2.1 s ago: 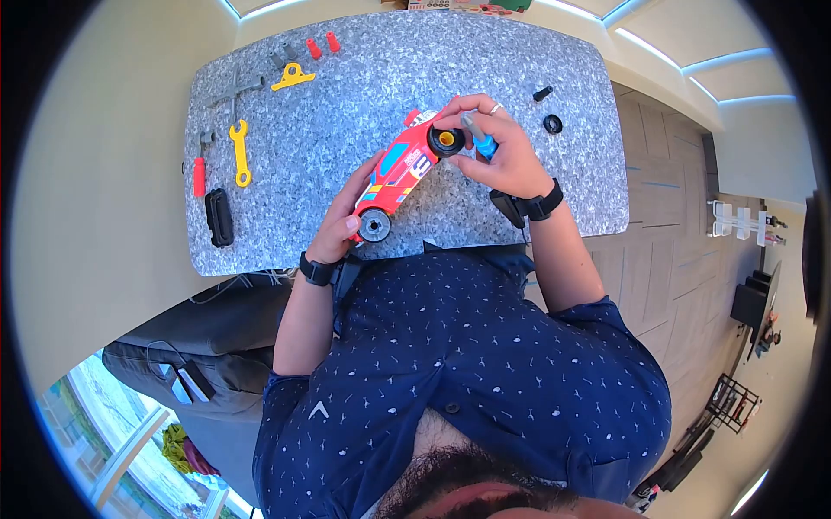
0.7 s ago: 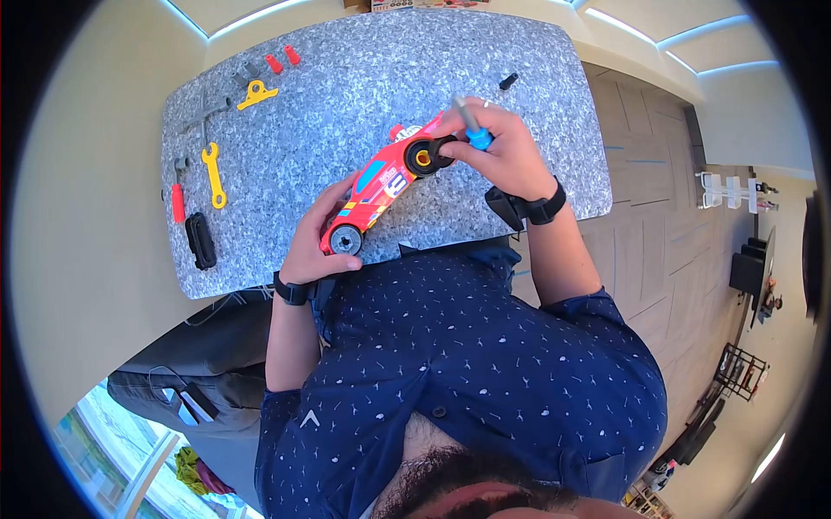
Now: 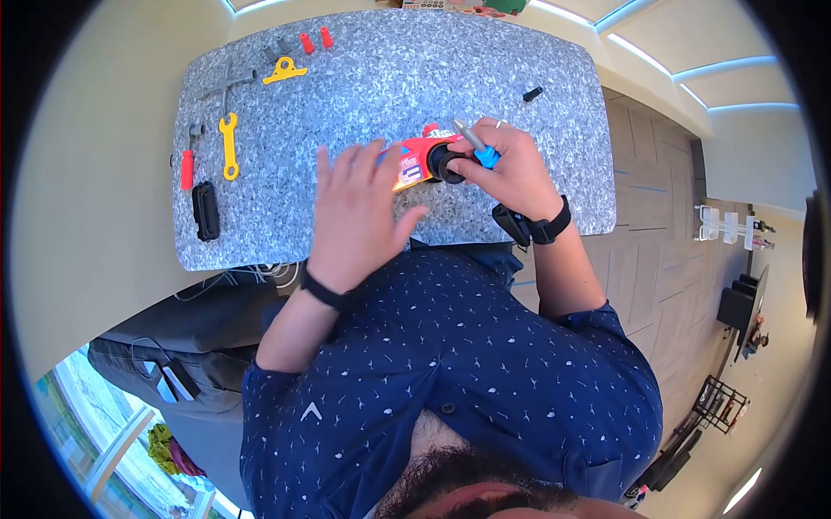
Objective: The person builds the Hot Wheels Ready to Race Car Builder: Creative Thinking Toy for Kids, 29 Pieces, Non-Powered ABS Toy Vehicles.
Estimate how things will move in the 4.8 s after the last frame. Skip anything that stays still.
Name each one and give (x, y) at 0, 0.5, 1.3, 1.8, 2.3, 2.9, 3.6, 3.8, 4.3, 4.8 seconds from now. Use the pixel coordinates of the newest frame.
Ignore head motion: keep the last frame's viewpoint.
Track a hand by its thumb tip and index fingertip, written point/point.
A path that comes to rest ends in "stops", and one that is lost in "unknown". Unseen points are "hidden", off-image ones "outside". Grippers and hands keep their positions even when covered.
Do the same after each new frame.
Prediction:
red toy race car: (409, 166) (398, 182) (398, 183) (401, 187) (400, 190) (397, 190) (398, 188) (398, 189) (398, 191) (380, 196)
blue-handled toy screwdriver: (479, 148) (473, 142) (488, 162) (554, 120) (544, 105) (493, 164) (498, 194) (486, 193) (472, 188) (473, 192)
black toy tire: (443, 162) (445, 167) (447, 170) (450, 179) (450, 184) stops
black wheel rim ring: (452, 167) (448, 166) (449, 170) (452, 179) (451, 185) (451, 186) (451, 185) (450, 186) (450, 190) hidden
black plastic screw: (532, 95) (532, 95) (532, 95) (532, 95) (526, 98) (454, 185) (450, 188) (447, 191) (445, 199) hidden
left hand: (415, 204)/(400, 147) (451, 190)/(435, 150) (448, 192)/(435, 153) (451, 202)/(437, 159) (456, 208)/(434, 162) (460, 211)/(437, 164) (457, 204)/(437, 163) (456, 206)/(435, 163) (467, 210)/(437, 165) (466, 198)/(463, 180)
right hand: (454, 169)/(455, 152) (451, 166)/(455, 151) (464, 183)/(460, 154) (534, 125)/(543, 113) (514, 107)/(518, 91) (465, 183)/(465, 163) (515, 207)/(495, 185) (506, 206)/(491, 187) (465, 206)/(481, 171) (448, 201)/(475, 181)

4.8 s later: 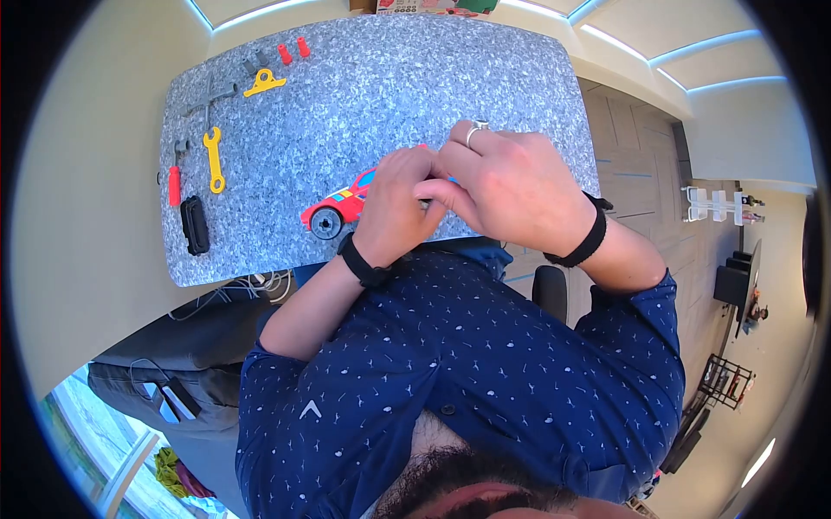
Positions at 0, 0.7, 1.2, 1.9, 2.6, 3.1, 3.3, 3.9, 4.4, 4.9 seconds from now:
red toy race car: (364, 195) (362, 187) (362, 190) (360, 193) (362, 191) (372, 184) (372, 187) (373, 177) (399, 154) (420, 142)
blue-handled toy screwdriver: (452, 180) (444, 167) (444, 164) (444, 171) (450, 169) (519, 136) (480, 165) (474, 172) (479, 173) (493, 158)
black toy tire: (432, 182) (434, 183) (434, 186) hidden hidden (431, 186) (429, 191) (421, 175) (435, 182) (457, 171)
black plastic screw: hidden hidden hidden hidden hidden (432, 184) (429, 180) (423, 170) hidden hidden
left hand: (448, 190)/(443, 173) (441, 181)/(445, 160) (430, 182)/(434, 157) (428, 194)/(440, 166) (433, 189)/(439, 170) (447, 203)/(453, 164) (448, 210)/(457, 176) (303, 188)/(308, 185) (348, 185)/(324, 138) (375, 172)/(347, 124)
right hand: (429, 190)/(453, 170) (443, 194)/(454, 150) (452, 164)/(450, 147) (434, 202)/(438, 162) (452, 183)/(438, 152) (498, 133)/(492, 122) (454, 156)/(449, 157) (447, 164)/(441, 176) (453, 173)/(462, 151) (474, 155)/(482, 133)

